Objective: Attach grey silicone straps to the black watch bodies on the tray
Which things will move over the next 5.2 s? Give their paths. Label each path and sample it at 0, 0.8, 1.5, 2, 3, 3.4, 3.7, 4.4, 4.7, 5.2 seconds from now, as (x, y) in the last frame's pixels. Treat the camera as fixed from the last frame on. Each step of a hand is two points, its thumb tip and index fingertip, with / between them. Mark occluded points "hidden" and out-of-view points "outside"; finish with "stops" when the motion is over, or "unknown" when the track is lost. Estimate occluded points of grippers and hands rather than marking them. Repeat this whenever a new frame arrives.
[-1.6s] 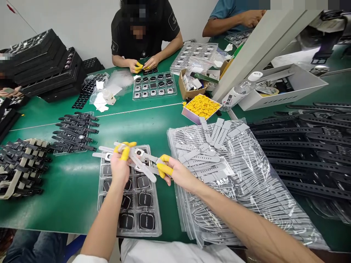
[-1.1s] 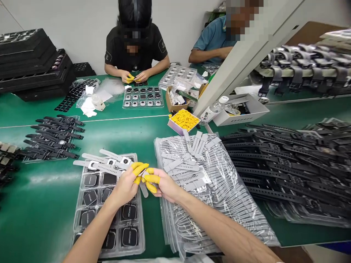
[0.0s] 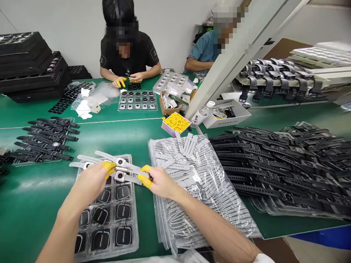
black watch body 1: (120, 176) (102, 181) stops
black watch body 2: hidden hidden hidden (130, 172) (132, 175) (132, 176) (126, 177) (134, 176) (133, 175) (135, 178)
grey perforated strap 2: hidden (177, 140) (174, 140) (139, 182) (139, 180) (138, 181) (143, 187) (135, 194) (136, 194) (135, 198)
left hand: (106, 174)/(118, 166) (93, 178)/(96, 180) (85, 186)/(86, 185) (132, 177)/(135, 168) (131, 180)/(140, 168) (133, 182)/(140, 174) (133, 178)/(133, 173) (132, 182)/(141, 169) (131, 179)/(139, 166) (133, 183)/(141, 172)
right hand: (138, 177)/(139, 178) (170, 145)/(174, 141) (170, 145)/(172, 142) (136, 181)/(137, 186) (136, 178)/(139, 184) (135, 178)/(140, 185) (135, 177)/(137, 184) (133, 182)/(136, 187) (135, 179)/(138, 184) (133, 181)/(139, 184)

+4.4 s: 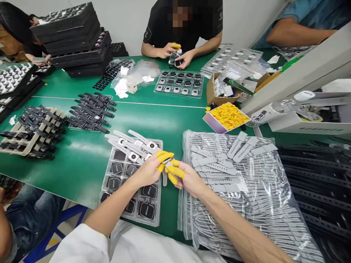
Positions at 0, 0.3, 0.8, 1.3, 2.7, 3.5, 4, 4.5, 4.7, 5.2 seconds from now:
black watch body 2: (167, 160) (167, 159) (167, 163) (148, 157) (119, 154) stops
black watch body 3: hidden hidden hidden hidden (150, 172) (169, 158) (170, 159) (164, 156) (161, 153) (166, 156)
grey perforated strap 2: (165, 177) (166, 178) (164, 181) (133, 150) hidden hidden hidden hidden hidden hidden
grey buckle strap 2: (172, 167) (172, 166) (173, 167) (164, 164) hidden hidden hidden hidden hidden hidden
grey perforated strap 3: hidden hidden hidden hidden (237, 155) (175, 166) (176, 165) (178, 166) (176, 167) (170, 177)
left hand: (163, 165)/(175, 155) (163, 162)/(175, 152) (164, 167)/(175, 158) (135, 156)/(144, 153) (150, 175)/(147, 176) (165, 162)/(179, 153) (167, 164)/(175, 156) (169, 159)/(170, 155) (169, 156)/(165, 153) (166, 159)/(172, 150)
right hand: (166, 166)/(167, 172) (169, 164)/(170, 169) (167, 165)/(171, 169) (168, 169)/(166, 171) (242, 152)/(220, 151) (174, 163)/(173, 169) (174, 160)/(175, 168) (175, 160)/(172, 164) (172, 161)/(169, 168) (170, 164)/(172, 169)

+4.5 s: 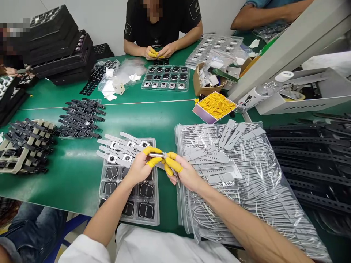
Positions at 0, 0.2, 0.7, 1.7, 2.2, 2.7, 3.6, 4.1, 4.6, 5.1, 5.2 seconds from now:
black watch body 3: (156, 155) (153, 153) (159, 154) (162, 159) (140, 174) (145, 175) stops
black watch body 4: hidden hidden hidden hidden hidden (122, 173) (163, 156) (163, 157) (163, 158) (154, 151) (148, 149)
grey perforated strap 3: (171, 164) (168, 164) (165, 175) (159, 178) (123, 169) (127, 166) hidden hidden hidden hidden hidden
grey buckle strap 3: hidden hidden (167, 162) (169, 163) (154, 179) (163, 185) stops
left hand: (161, 158)/(161, 154) (159, 155)/(156, 152) (158, 158)/(163, 149) (161, 164)/(169, 151) (125, 168)/(131, 169) (119, 175)/(127, 174) (161, 162)/(168, 151) (160, 162)/(172, 152) (161, 163)/(169, 153) (159, 154)/(157, 152) (155, 150)/(152, 150)
right hand: (165, 158)/(164, 163) (163, 159)/(162, 167) (161, 163)/(164, 167) (164, 160)/(166, 165) (161, 180)/(163, 185) (187, 162)/(186, 156) (167, 167)/(165, 170) (166, 164)/(166, 168) (167, 160)/(170, 167) (164, 159)/(163, 168) (163, 160)/(162, 170)

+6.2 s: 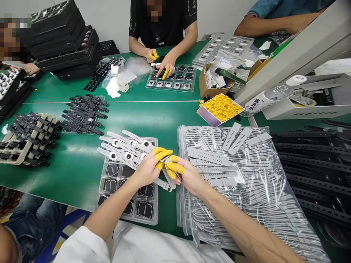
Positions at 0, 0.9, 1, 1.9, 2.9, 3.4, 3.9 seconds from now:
black watch body 4: (165, 158) (166, 158) (166, 159) (137, 164) hidden hidden (129, 171)
black watch body 5: hidden hidden hidden hidden hidden (124, 153) (167, 155)
grey perforated strap 4: (169, 179) (167, 174) (167, 175) (119, 157) hidden hidden hidden
grey buckle strap 4: (171, 164) (172, 162) (172, 161) (154, 170) hidden hidden hidden
grey perforated strap 5: hidden hidden hidden hidden hidden (195, 151) (173, 163)
left hand: (161, 161)/(174, 153) (163, 161)/(175, 149) (164, 163)/(175, 150) (120, 163)/(127, 163) (111, 174)/(111, 173) (127, 158)/(129, 152) (158, 161)/(176, 151)
right hand: (165, 163)/(169, 169) (169, 158)/(174, 167) (169, 158)/(174, 167) (159, 177)/(155, 173) (193, 159)/(196, 151) (192, 147)/(190, 148) (169, 161)/(170, 166)

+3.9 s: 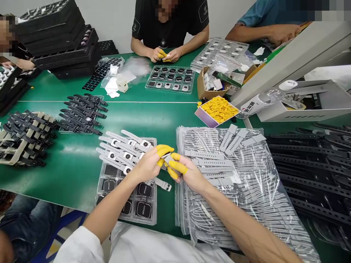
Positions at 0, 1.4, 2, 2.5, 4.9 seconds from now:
black watch body 5: (166, 155) (125, 134) (166, 155) (168, 157) (109, 172)
grey perforated strap 5: (172, 163) (147, 153) (165, 172) (163, 174) (98, 166)
left hand: (157, 161)/(175, 151) (137, 132)/(135, 131) (161, 157)/(175, 147) (165, 160)/(177, 150) (150, 192)/(145, 190)

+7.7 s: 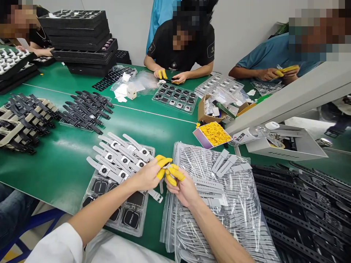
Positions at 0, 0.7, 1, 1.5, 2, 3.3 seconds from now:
black watch body 6: (166, 167) (170, 166) (140, 168) (136, 196) stops
grey perforated strap 6: (161, 186) (158, 184) (123, 161) (122, 184) (122, 185) hidden
grey buckle strap 6: (171, 174) (177, 175) (155, 178) (149, 208) stops
left hand: (163, 170)/(174, 160) (159, 169)/(173, 157) (120, 164)/(129, 166) (122, 184)/(124, 184) (114, 193)/(116, 193) (158, 169)/(172, 164)
right hand: (169, 168)/(170, 174) (168, 175)/(167, 175) (160, 184)/(154, 182) (154, 215)/(154, 212) (193, 180)/(194, 177) (167, 172)/(165, 176)

